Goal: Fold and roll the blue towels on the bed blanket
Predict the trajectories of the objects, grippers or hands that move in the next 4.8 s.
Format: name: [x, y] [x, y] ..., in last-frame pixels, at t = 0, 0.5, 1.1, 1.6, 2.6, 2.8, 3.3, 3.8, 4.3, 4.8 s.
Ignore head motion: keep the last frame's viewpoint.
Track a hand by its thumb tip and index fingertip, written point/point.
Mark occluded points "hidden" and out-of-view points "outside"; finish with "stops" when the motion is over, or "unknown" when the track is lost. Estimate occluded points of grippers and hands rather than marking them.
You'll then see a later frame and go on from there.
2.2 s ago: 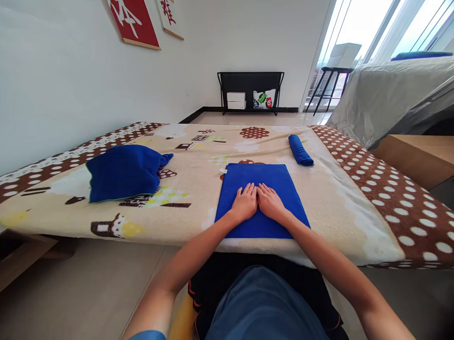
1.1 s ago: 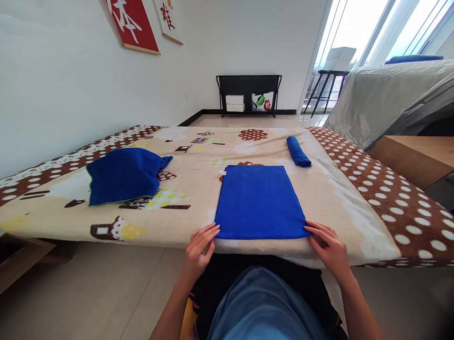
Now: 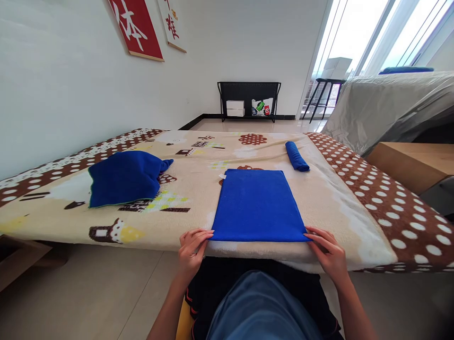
left hand: [207, 239]/[214, 236] [207, 243]/[212, 242] [212, 231]/[211, 228] [214, 232]/[219, 231] [249, 252]/[260, 236] [250, 252]/[260, 236] [249, 253]/[260, 237] [219, 242]/[231, 232] [211, 234]/[217, 230] [212, 224]/[213, 224]
right hand: [310, 242]/[304, 236] [308, 246]/[305, 242] [303, 232]/[306, 236] [304, 235]/[305, 234] [308, 237]/[306, 234] [308, 245]/[304, 240] [265, 258]/[256, 239] [297, 248]/[291, 234] [304, 238]/[300, 232] [301, 224]/[303, 225]

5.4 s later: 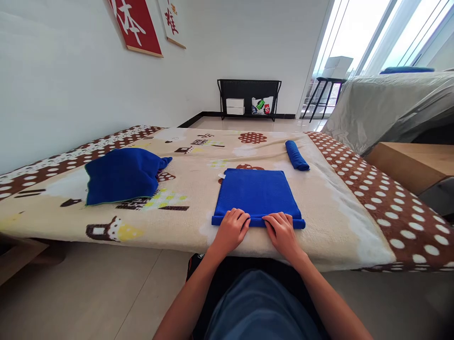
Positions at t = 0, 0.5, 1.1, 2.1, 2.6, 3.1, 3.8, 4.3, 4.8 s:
left hand: [249, 220]/[251, 219] [246, 220]/[252, 214] [230, 220]/[237, 210] [230, 216]/[229, 217] [250, 218]/[251, 208] [256, 217]/[260, 206] [220, 223]/[226, 215] [225, 227]/[235, 217] [226, 219]/[233, 216]
right hand: [267, 223]/[262, 219] [266, 225]/[255, 217] [280, 223]/[272, 213] [283, 217]/[281, 216] [269, 218]/[266, 208] [260, 218]/[253, 209] [296, 223]/[291, 213] [287, 225]/[277, 216] [285, 220]/[279, 216]

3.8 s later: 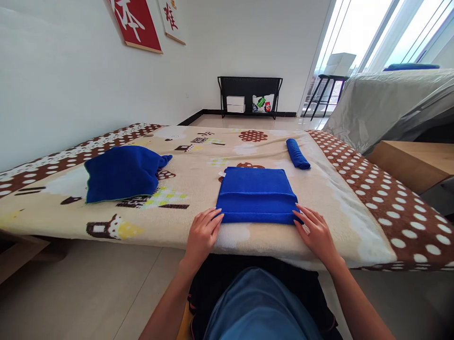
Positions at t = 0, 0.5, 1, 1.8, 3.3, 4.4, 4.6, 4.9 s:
left hand: [220, 222]/[227, 213] [225, 225]/[235, 216] [226, 217]/[234, 215] [249, 224]/[260, 213] [256, 214]/[257, 205] [224, 224]/[235, 215] [225, 220]/[235, 211] [224, 223]/[232, 221]
right hand: [296, 222]/[291, 212] [287, 224]/[278, 215] [285, 218]/[280, 215] [271, 226]/[258, 215] [264, 212]/[260, 205] [291, 222]/[284, 213] [290, 219]/[283, 212] [292, 223]/[285, 221]

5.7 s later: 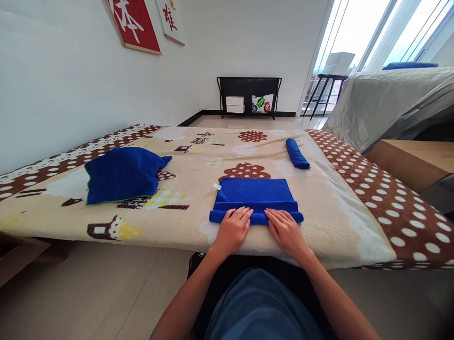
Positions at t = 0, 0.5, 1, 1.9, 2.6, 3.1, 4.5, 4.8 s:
left hand: [248, 221]/[255, 211] [247, 220]/[253, 210] [232, 213]/[233, 205] [233, 211]/[232, 204] [256, 212]/[254, 204] [255, 212]/[255, 205] [223, 206]/[222, 199] [216, 223]/[225, 214]
right hand: [271, 223]/[263, 212] [271, 221]/[264, 211] [276, 212]/[275, 205] [283, 211]/[283, 206] [270, 210]/[271, 204] [270, 212]/[266, 207] [283, 204]/[282, 197] [293, 221]/[282, 212]

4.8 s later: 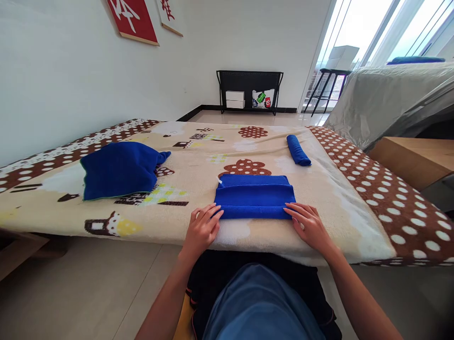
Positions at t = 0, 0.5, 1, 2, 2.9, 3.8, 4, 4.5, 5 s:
blue towel with white tag: [255, 197] [255, 195] [254, 207] stops
left hand: [216, 220]/[225, 211] [219, 213]/[228, 205] [218, 218]/[226, 216] [252, 215]/[255, 208] [253, 213]/[256, 204] [219, 193]/[219, 189] [222, 191]/[221, 187] [219, 180]/[219, 180] [223, 183]/[224, 180]
right hand: [294, 218]/[283, 210] [289, 212]/[280, 207] [289, 219]/[281, 217] [271, 211]/[268, 205] [259, 212]/[255, 205] [291, 190]/[291, 185] [287, 189]/[285, 186] [288, 181]/[289, 181] [287, 182]/[286, 181]

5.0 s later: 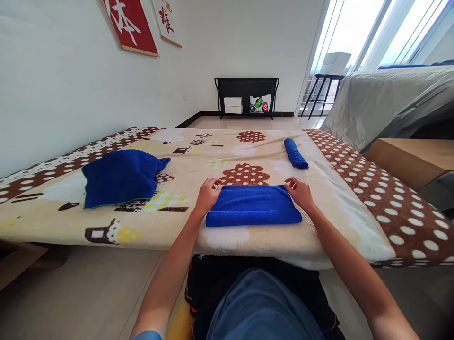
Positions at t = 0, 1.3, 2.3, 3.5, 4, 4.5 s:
left hand: [222, 187]/[223, 184] [223, 225]/[230, 216] [245, 217]/[248, 208] [212, 222]/[222, 209] [210, 219]/[219, 214] [252, 218]/[256, 204]
right hand: [285, 185]/[284, 184] [286, 222]/[279, 214] [261, 217]/[256, 206] [291, 216]/[281, 205] [290, 214]/[283, 211] [259, 217]/[253, 203]

